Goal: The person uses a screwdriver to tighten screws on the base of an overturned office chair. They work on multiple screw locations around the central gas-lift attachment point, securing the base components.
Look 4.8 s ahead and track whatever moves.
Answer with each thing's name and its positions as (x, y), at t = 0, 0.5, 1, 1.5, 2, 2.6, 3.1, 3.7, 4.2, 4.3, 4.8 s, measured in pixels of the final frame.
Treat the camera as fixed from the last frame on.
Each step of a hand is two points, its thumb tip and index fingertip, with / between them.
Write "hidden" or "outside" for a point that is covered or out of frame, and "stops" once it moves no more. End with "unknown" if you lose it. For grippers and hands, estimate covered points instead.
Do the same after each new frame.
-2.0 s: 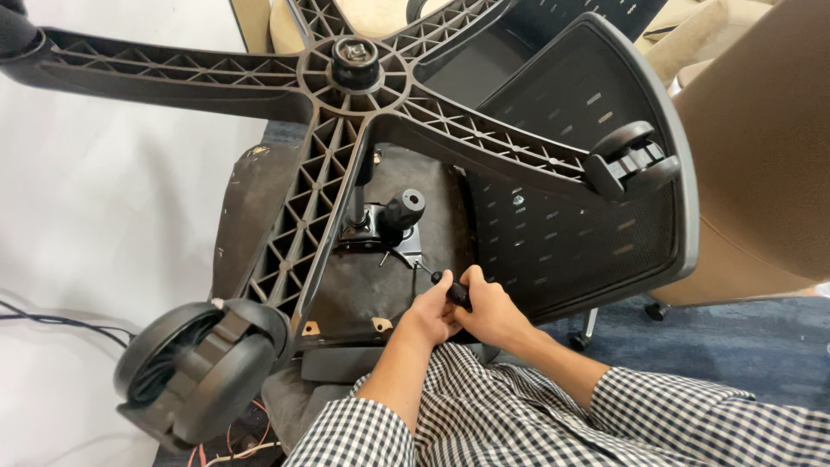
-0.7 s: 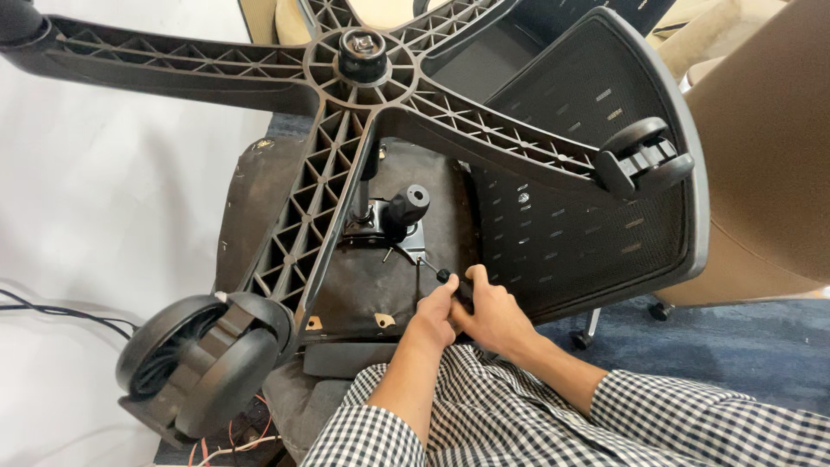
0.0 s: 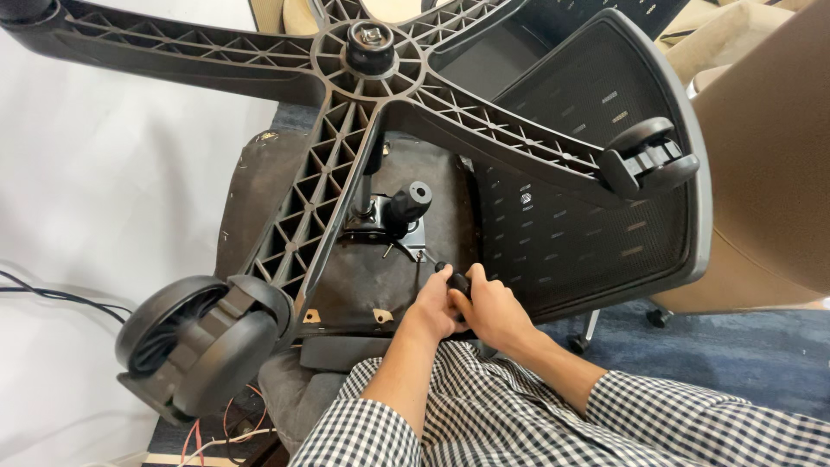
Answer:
black-handled screwdriver: (450, 275) (459, 270) (463, 275) (465, 273) (466, 270) (466, 279) (470, 281) (469, 272) (477, 265) (477, 267) (479, 246)
left hand: (448, 268)/(468, 281) (465, 272)/(475, 282) (462, 274)/(476, 288) (462, 279)/(473, 289) (463, 287)/(475, 293) (433, 322)/(418, 315) (435, 361)/(407, 346) (423, 287)/(422, 285) (407, 262)/(408, 251) (405, 267)/(407, 256) (393, 281)/(399, 277)
right hand: (455, 294)/(474, 283) (460, 293)/(475, 268) (471, 291)/(480, 272) (471, 286)/(480, 265) (472, 280)/(482, 263) (474, 287)/(486, 277) (478, 284)/(490, 274) (482, 274)/(490, 264) (485, 270)/(496, 262) (487, 270)/(497, 262) (495, 249)/(504, 244)

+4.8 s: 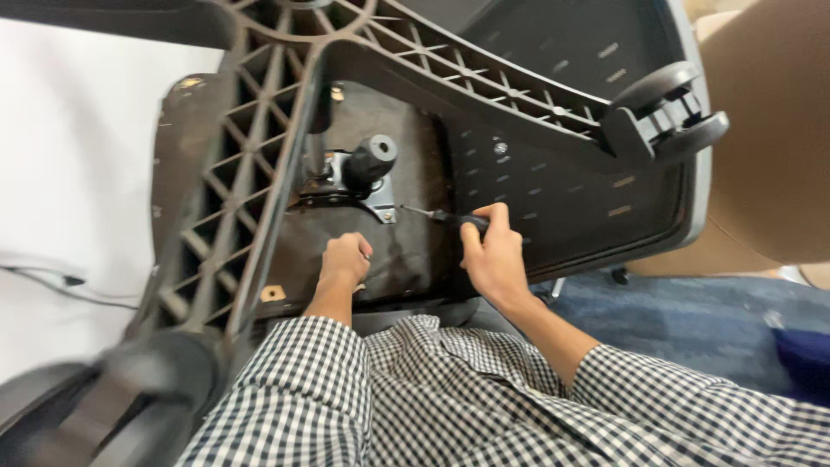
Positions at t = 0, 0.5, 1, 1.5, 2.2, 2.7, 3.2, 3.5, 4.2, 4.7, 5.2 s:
black-handled screwdriver: (450, 218) (435, 227) (424, 241) (405, 271) (398, 283) (397, 287) (385, 283) (387, 278) (378, 278) (375, 267) (371, 260)
left hand: (359, 256)/(366, 250) (353, 285)/(353, 273) (345, 279)/(348, 272) (344, 285)/(343, 281) (348, 290)/(342, 283) (340, 286)/(337, 279) (345, 283)/(350, 273) (394, 301)/(392, 270) (379, 287)/(378, 256) (371, 284)/(373, 247) (366, 269)/(376, 239)
right hand: (467, 221)/(477, 216) (456, 232)/(464, 225) (445, 245)/(453, 236) (425, 272)/(433, 255) (420, 286)/(426, 274) (417, 285)/(424, 273) (396, 288)/(412, 272) (393, 272)/(404, 251) (389, 290)/(375, 269) (385, 280)/(382, 248) (375, 260)/(376, 235)

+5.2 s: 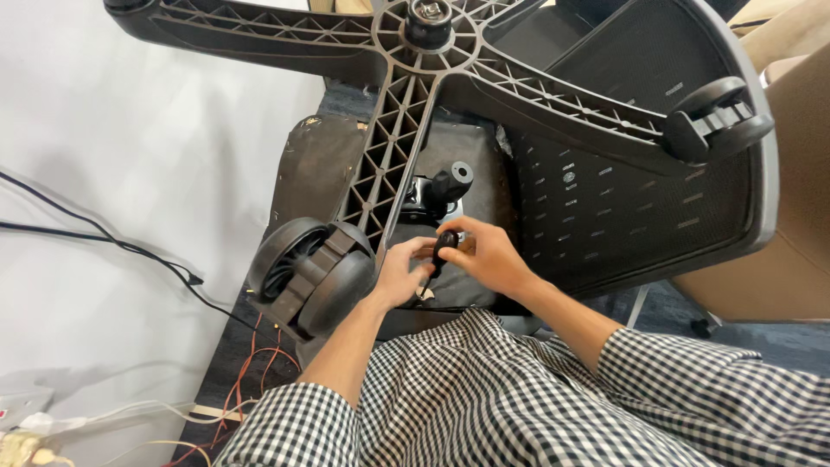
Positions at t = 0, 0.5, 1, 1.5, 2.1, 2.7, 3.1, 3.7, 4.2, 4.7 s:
left hand: (434, 266)/(444, 240) (442, 262)/(439, 238) (441, 260)/(439, 240) (435, 249)/(435, 229) (445, 261)/(439, 232) (449, 264)/(437, 233) (445, 262)/(437, 232) (446, 260)/(436, 228) (454, 276)/(447, 245) (449, 267)/(436, 234)

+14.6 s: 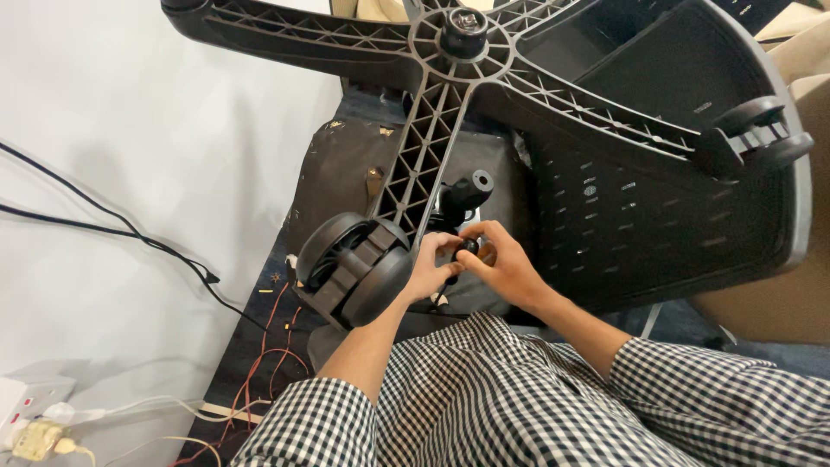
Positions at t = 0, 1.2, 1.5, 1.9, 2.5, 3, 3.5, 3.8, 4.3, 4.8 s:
black-handled screwdriver: (460, 258) (464, 257) (461, 261) (461, 264) (463, 263) (465, 261) (467, 258) (462, 258) (477, 251) (473, 253)
left hand: (461, 268)/(454, 241) (458, 273)/(455, 244) (426, 327)/(419, 297) (417, 337)/(414, 310) (399, 310)/(381, 307) (402, 292)/(384, 305) (419, 290)/(394, 299) (422, 256)/(406, 236) (472, 270)/(477, 235) (473, 265)/(473, 238)
right hand: (463, 258)/(466, 237) (461, 257)/(464, 240) (463, 267)/(461, 237) (462, 265)/(461, 236) (474, 263)/(473, 239) (477, 260)/(476, 238) (478, 255)/(476, 230) (471, 259)/(469, 232) (467, 247)/(496, 237) (469, 255)/(491, 237)

